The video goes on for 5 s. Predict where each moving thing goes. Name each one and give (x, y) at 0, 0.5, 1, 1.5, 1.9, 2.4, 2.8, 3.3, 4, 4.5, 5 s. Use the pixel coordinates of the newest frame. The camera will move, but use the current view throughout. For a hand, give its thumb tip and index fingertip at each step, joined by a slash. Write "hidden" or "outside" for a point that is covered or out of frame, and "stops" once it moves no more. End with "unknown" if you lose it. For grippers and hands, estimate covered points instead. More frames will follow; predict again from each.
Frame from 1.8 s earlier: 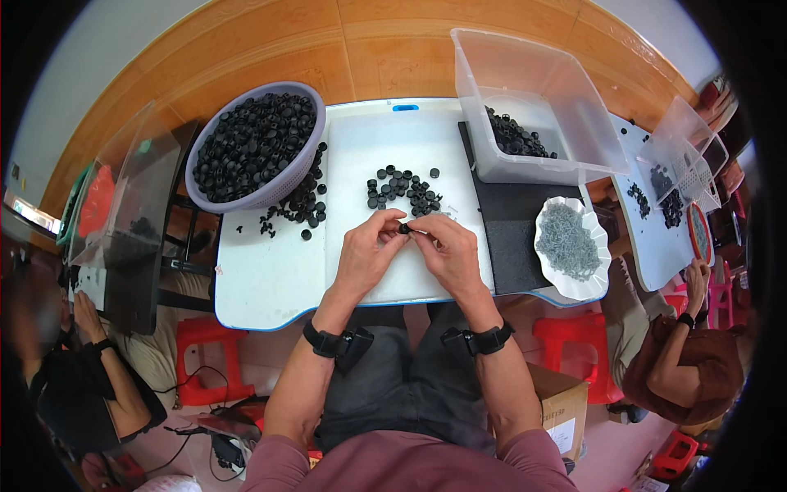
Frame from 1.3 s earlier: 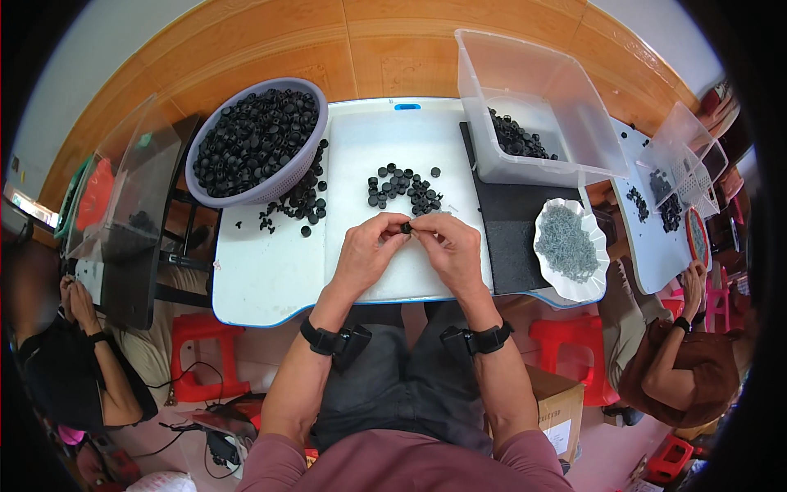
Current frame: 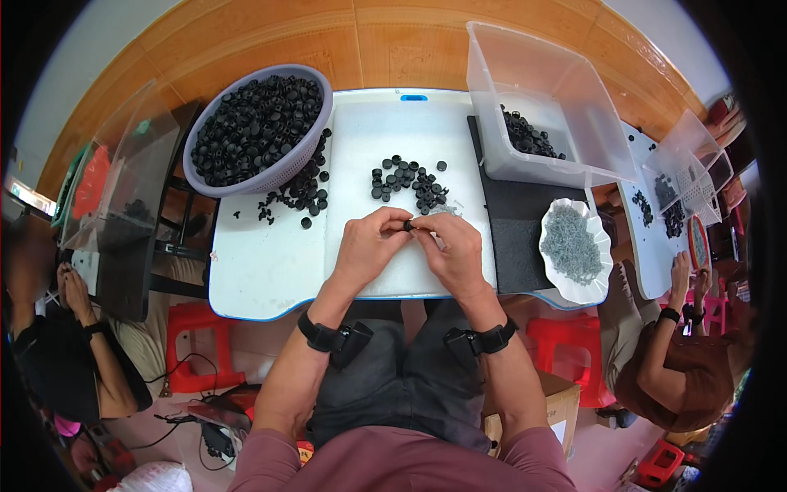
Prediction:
left hand: (408, 232)/(406, 216) (408, 233)/(408, 219) (405, 230)/(407, 219) (404, 225)/(404, 214) (323, 164)/(317, 150) (396, 196)/(395, 184) (425, 216)/(419, 205) (406, 220)/(412, 206) (422, 219)/(413, 207) (425, 221)/(417, 210) (422, 219)/(422, 204)
right hand: (418, 229)/(417, 223) (416, 232)/(414, 227) (428, 225)/(423, 215) (441, 213)/(439, 205) (455, 217)/(453, 212) (462, 206)/(463, 199) (461, 208)/(463, 201) (466, 207)/(468, 200) (479, 204)/(477, 202) (471, 201)/(468, 200) (446, 210)/(447, 202)

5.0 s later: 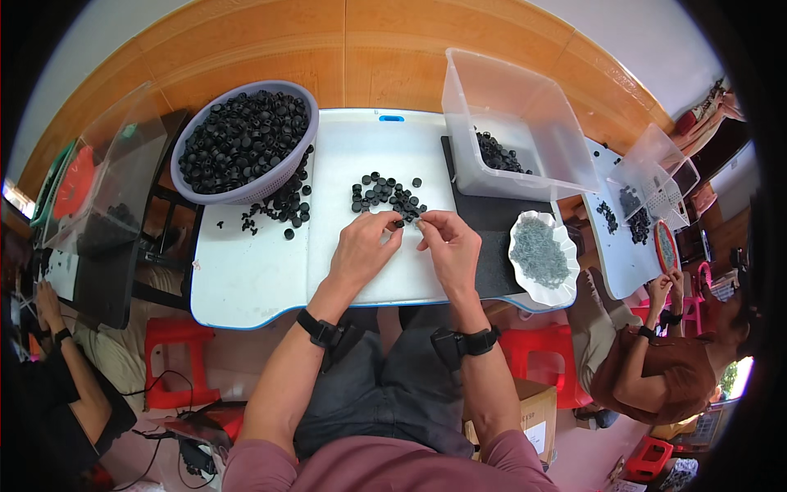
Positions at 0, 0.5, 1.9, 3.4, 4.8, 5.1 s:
tiny metal spring: (417, 220) (406, 229) (404, 231) hidden hidden hidden
left hand: (399, 232)/(398, 218) (401, 236)/(402, 220) (399, 236)/(401, 223) (401, 235)/(400, 225) (352, 217)/(349, 202) (350, 220)/(347, 206)
right hand: (422, 223)/(423, 216) (411, 230)/(413, 224) (409, 234)/(409, 228) (408, 232)/(411, 229) (411, 229)/(413, 220) (408, 230)/(411, 220)

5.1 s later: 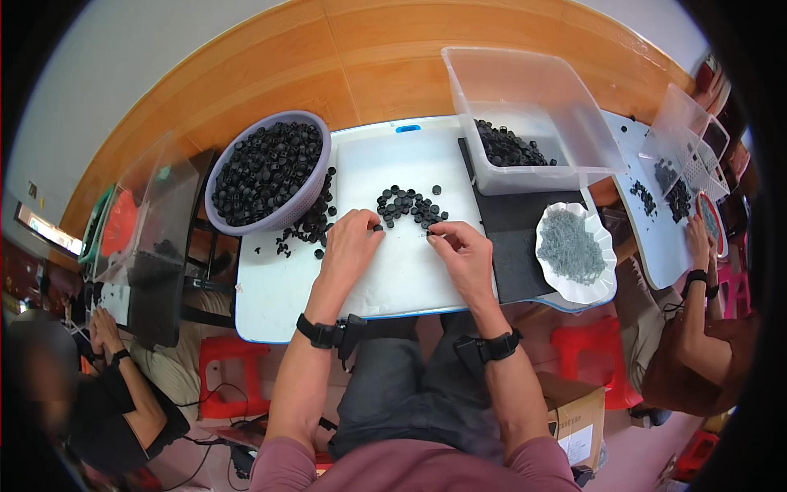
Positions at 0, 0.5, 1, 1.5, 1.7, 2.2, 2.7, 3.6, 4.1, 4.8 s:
black round plastic cap: (378, 228) (388, 232) (408, 246) (410, 247) stops
left hand: (377, 234)/(373, 221) (384, 244)/(383, 229) (405, 255)/(405, 240) (406, 257)/(406, 240) (408, 256)/(406, 241) (414, 258)/(410, 244) (414, 259)/(411, 246) (411, 253)/(414, 244) (413, 257)/(413, 245) (418, 256)/(419, 245)
right hand: (432, 238)/(433, 229) (429, 242)/(430, 230) (423, 249)/(426, 240) (420, 250)/(422, 242) (423, 249)/(421, 243) (424, 250)/(422, 244) (423, 254)/(421, 248) (420, 256)/(423, 255) (424, 252)/(424, 246) (427, 254)/(429, 250)

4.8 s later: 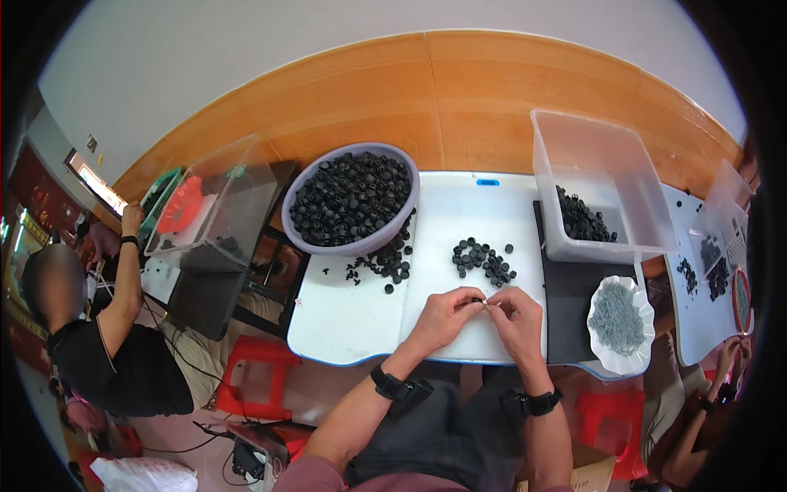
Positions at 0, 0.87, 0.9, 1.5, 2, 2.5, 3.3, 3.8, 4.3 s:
small black plastic insert: hidden hidden hidden hidden (457, 289) (462, 290) (463, 295) (469, 302) (473, 306)
left hand: (481, 306)/(482, 296) (398, 240)/(397, 222) (411, 248)/(410, 231) (449, 268)/(438, 263) (456, 296)/(456, 287) (465, 296)/(466, 286) (462, 303)/(464, 292) (469, 310)/(471, 297) (471, 312)/(473, 301)
right hand: (490, 306)/(493, 303) outside outside unknown

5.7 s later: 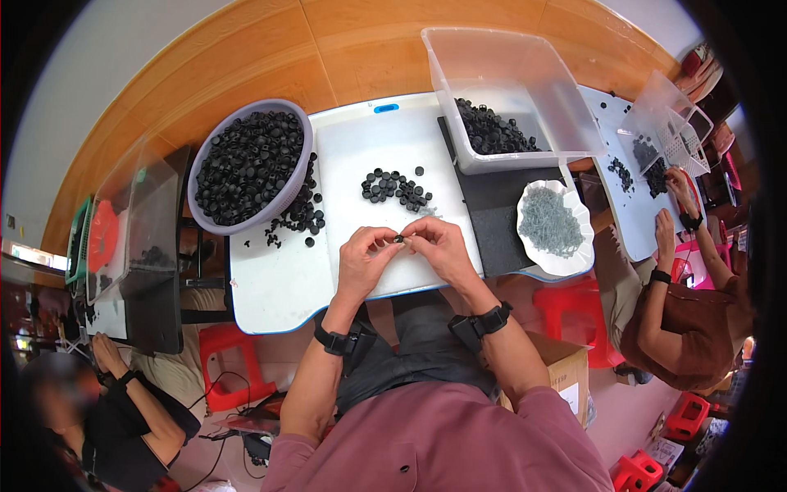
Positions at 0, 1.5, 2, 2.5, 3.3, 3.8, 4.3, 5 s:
black round plastic cap: hidden (364, 195) (384, 225) (395, 233) stops
left hand: (398, 246)/(392, 233) (364, 202)/(359, 191) (387, 233)/(380, 217) (396, 241)/(391, 226) stops

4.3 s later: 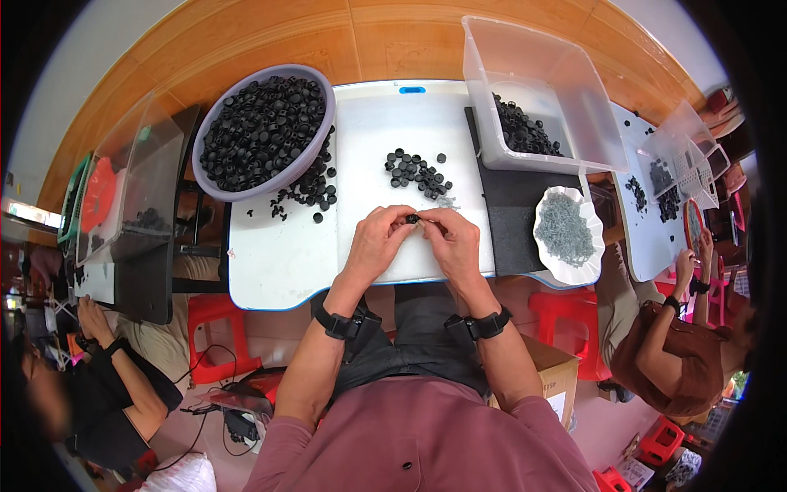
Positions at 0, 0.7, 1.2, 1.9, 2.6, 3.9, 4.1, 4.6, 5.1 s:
small black plastic insert: hidden hidden hidden hidden hidden (397, 183) (395, 182) (405, 195) (407, 215)
left hand: (412, 227)/(411, 210) (413, 230)/(408, 215) (410, 228)/(406, 215) (407, 229)/(406, 217) (409, 229)/(407, 217) (401, 191)/(399, 178) (401, 190)/(397, 177) (407, 203)/(405, 193) (409, 222)/(407, 210)
right hand: (424, 222)/(422, 214) (423, 223)/(421, 216) (419, 226)/(415, 219) (419, 225)/(419, 215) (415, 225)/(416, 220) (452, 213)/(453, 208) (449, 212)/(450, 208) (466, 209)/(465, 205) (460, 218)/(460, 215)

